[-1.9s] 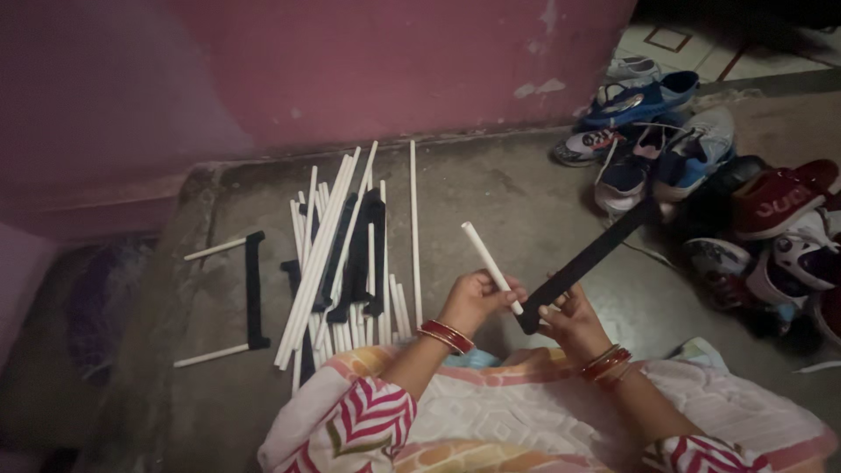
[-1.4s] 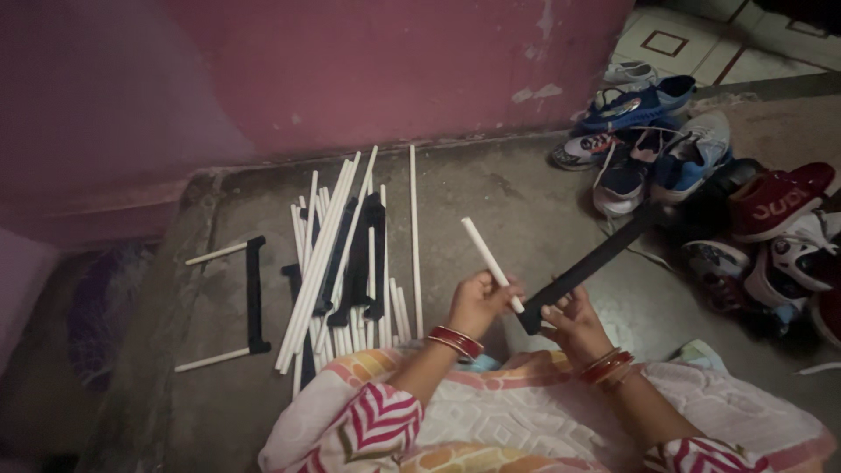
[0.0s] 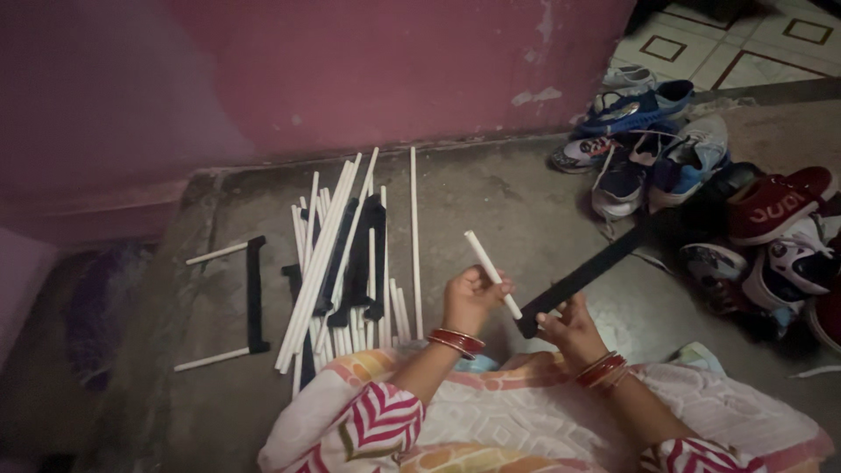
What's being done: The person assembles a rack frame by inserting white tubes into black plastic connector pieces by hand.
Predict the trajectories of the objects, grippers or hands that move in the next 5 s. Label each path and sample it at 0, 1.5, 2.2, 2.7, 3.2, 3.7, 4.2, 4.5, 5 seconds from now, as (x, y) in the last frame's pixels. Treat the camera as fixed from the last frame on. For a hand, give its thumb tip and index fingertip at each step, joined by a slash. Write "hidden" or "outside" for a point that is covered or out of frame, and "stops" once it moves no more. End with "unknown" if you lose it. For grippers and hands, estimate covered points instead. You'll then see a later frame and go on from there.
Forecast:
black plastic connector bar: (589, 271) (593, 267) (597, 265) (597, 260) (597, 260) (607, 256) (588, 275) (568, 310) (572, 282)
short white tube: (493, 275) (490, 278) (486, 280) (484, 281) (490, 275) (490, 277) (457, 256) (436, 250) (526, 171)
short white tube: (396, 310) (396, 310) (396, 310) (396, 310) (396, 310) (396, 310) (396, 310) (396, 302) (397, 292)
left hand: (506, 283)/(501, 273) (488, 266)/(482, 260) (473, 260)/(471, 253) (464, 258)/(464, 252) (500, 287)/(503, 273) (508, 291)/(506, 287) (497, 302)/(500, 284) (464, 289)/(472, 274) (409, 295)/(409, 295)
right hand: (541, 317)/(553, 283) (542, 317)/(557, 284) (538, 319)/(552, 284) (540, 316)/(553, 282) (544, 311)/(555, 277) (547, 313)/(563, 280) (588, 279)/(554, 271) (593, 281)/(534, 305) (584, 290)/(558, 272)

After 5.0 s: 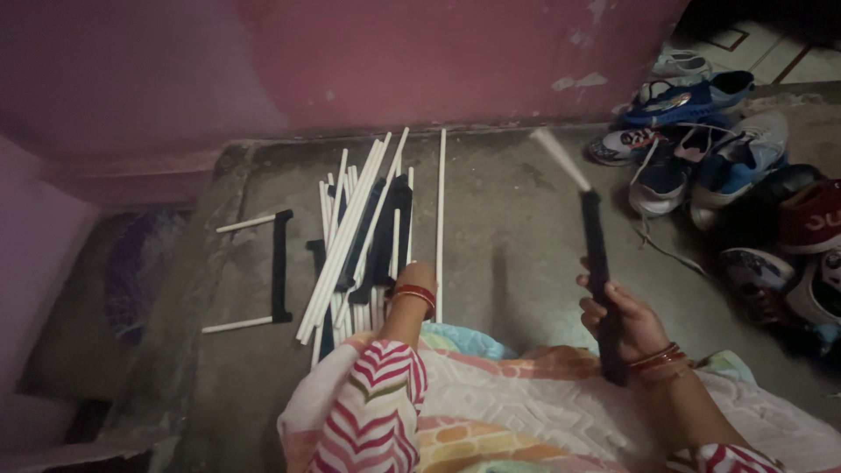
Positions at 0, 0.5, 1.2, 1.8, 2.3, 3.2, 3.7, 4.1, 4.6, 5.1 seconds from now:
black plastic connector bar: (601, 279) (614, 273) (630, 260) (643, 267) (648, 269) (656, 270) stops
short white tube: (562, 159) (617, 145) (644, 144) (690, 141) (703, 142) (711, 146) (706, 150) (696, 153) (687, 156) (699, 157)
short white tube: (418, 273) (418, 267) (429, 259) (518, 260) (547, 284) (564, 293) (570, 295) (571, 298) (564, 296) (564, 291)
left hand: (429, 278)/(428, 278) (424, 284)/(425, 286) (421, 262)/(423, 263) (519, 262)/(508, 245) (548, 286)/(537, 268) (577, 319)/(575, 307) (575, 325)/(582, 310) (582, 325)/(585, 315) (574, 318)/(580, 305) (577, 317)/(577, 301)
right hand: (613, 288)/(586, 267) (617, 285)/(606, 254) (623, 283)/(620, 249) (642, 272)/(642, 249) (649, 270)/(651, 252) (652, 273)/(652, 270) (650, 272)/(645, 270) (647, 274)/(643, 271) (645, 272)/(640, 272) (650, 275)/(647, 275)

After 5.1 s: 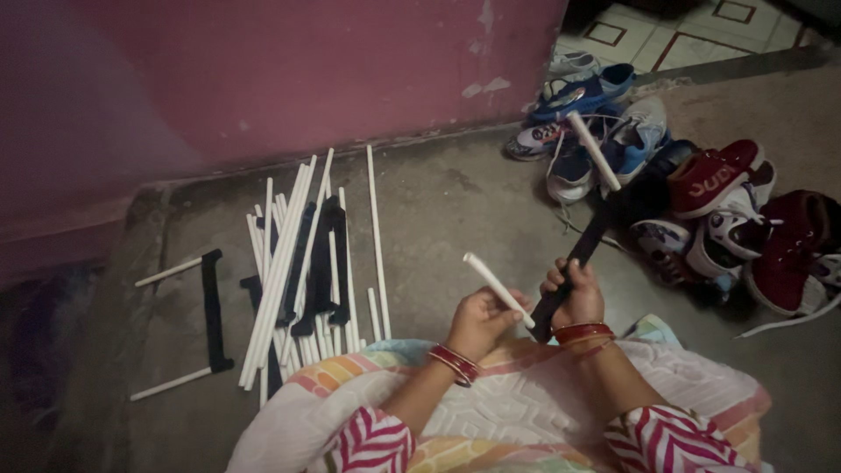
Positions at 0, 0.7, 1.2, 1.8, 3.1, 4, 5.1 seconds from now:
black plastic connector bar: (578, 259) (583, 262) (582, 263) (575, 239) (555, 234) (548, 232) (544, 235)
short white tube: (595, 151) (601, 158) (609, 158) (575, 131) (511, 136) (502, 135) (490, 145)
short white tube: (499, 290) (505, 289) (510, 289) (481, 280) (476, 315) (472, 318) (475, 323)
left hand: (518, 312)/(516, 296) (527, 315)/(522, 304) (532, 321)/(530, 307) (514, 303)/(514, 294) (526, 336)/(518, 330) stops
right hand: (575, 261)/(573, 262) (578, 264)/(575, 265) (579, 265)/(576, 265) (550, 264)/(556, 249) (537, 273)/(540, 258) (530, 276)/(532, 268) (529, 278)/(531, 259)

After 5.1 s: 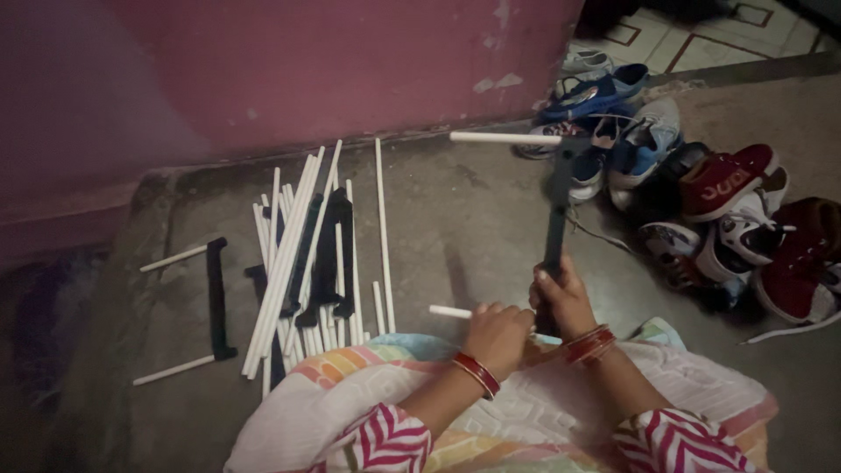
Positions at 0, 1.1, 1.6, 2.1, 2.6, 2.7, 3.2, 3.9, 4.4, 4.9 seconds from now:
short white tube: (506, 138) (530, 135) (522, 133) (528, 133) (529, 133) (518, 133) (514, 140) (509, 139) (527, 139) (517, 137)
left hand: (534, 336)/(526, 329) (547, 343)/(526, 327) (543, 335)/(527, 325) (526, 324)/(513, 320) (537, 339)/(526, 326) (536, 335)/(523, 326) (530, 332)/(526, 325) (536, 335)/(515, 328) (526, 318)/(499, 313) (522, 311)/(502, 318)
right hand: (538, 274)/(541, 255) (548, 266)/(550, 258) (544, 268)/(548, 260) (548, 268)/(551, 261) (549, 268)/(552, 258) (544, 271)/(548, 258) (544, 272)/(545, 257) (546, 276)/(552, 238) (551, 268)/(554, 249) (546, 273)/(558, 237)

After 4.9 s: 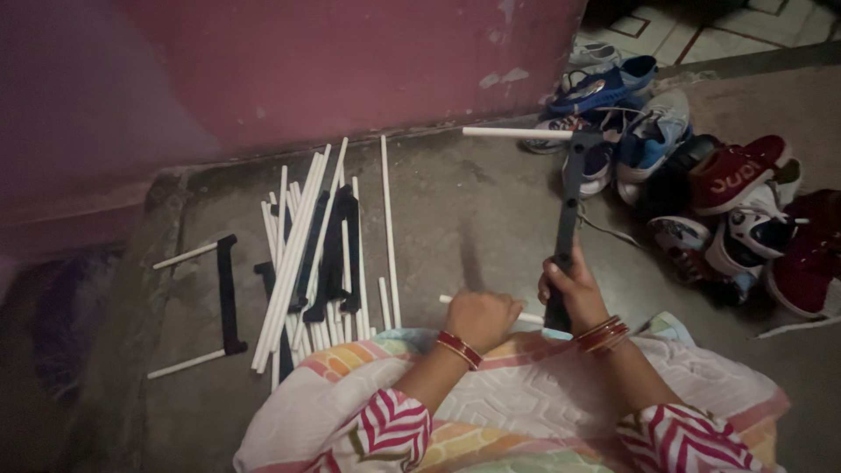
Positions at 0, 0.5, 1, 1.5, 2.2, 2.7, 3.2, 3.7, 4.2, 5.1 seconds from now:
black plastic connector bar: (568, 229) (562, 231) (570, 229) (562, 232) (558, 233) (568, 228) (562, 235) (582, 232) (599, 229) (596, 232)
short white tube: (518, 133) (509, 136) (527, 129) (517, 135) (508, 138) (520, 128) (512, 137) (552, 124) (590, 118) (583, 121)
short white tube: (491, 309) (489, 316) (488, 307) (484, 311) (483, 315) (488, 311) (485, 317) (492, 298) (508, 283) (505, 293)
left hand: (526, 307)/(506, 314) (536, 316)/(517, 322) (518, 302)/(498, 307) (528, 311)/(512, 318) (531, 309)/(514, 320) (513, 303)/(493, 312) (525, 313)/(507, 319) (520, 302)/(512, 285) (481, 264)/(467, 239) (447, 254)/(456, 266)
right hand: (550, 269)/(561, 232) (541, 267)/(547, 254) (551, 266)/(557, 249) (542, 271)/(553, 236) (538, 274)/(542, 253) (547, 266)/(550, 253) (541, 273)/(552, 235) (562, 260)/(564, 248) (581, 253)/(583, 243) (576, 260)/(577, 248)

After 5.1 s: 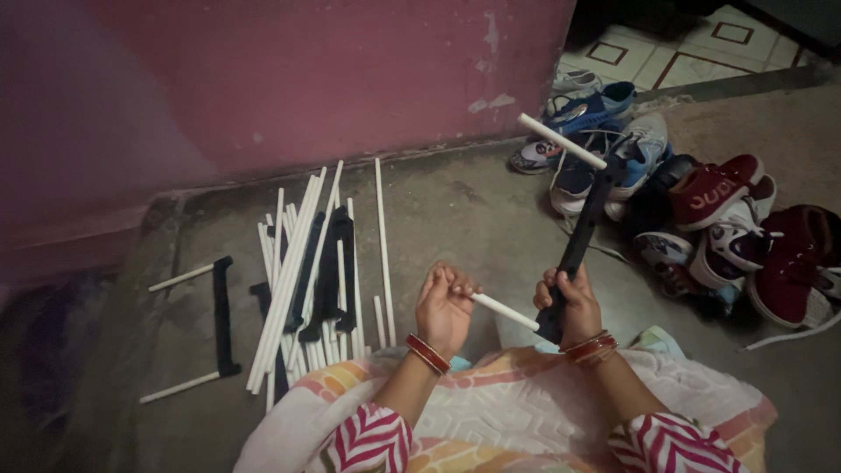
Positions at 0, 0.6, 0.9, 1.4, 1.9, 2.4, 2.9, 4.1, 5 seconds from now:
black plastic connector bar: (580, 246) (580, 246) (571, 236) (530, 222) (531, 261) (531, 284) (530, 286) (527, 286) (535, 285)
short white tube: (494, 305) (483, 291) (476, 297) (471, 303) hidden hidden hidden hidden hidden
left hand: (438, 269)/(447, 280) (508, 314)/(502, 283) (532, 339)/(524, 299) (518, 321)/(505, 273) (451, 281)/(475, 283) (453, 288)/(472, 300) (453, 290)/(475, 297) (462, 247)/(404, 196) (497, 258)/(460, 203)
right hand: (561, 272)/(562, 261) (549, 274)/(581, 243) (539, 284)/(569, 246) (536, 283)/(538, 247) (546, 280)/(604, 248) (519, 297)/(515, 267) (520, 298)/(511, 270) stops

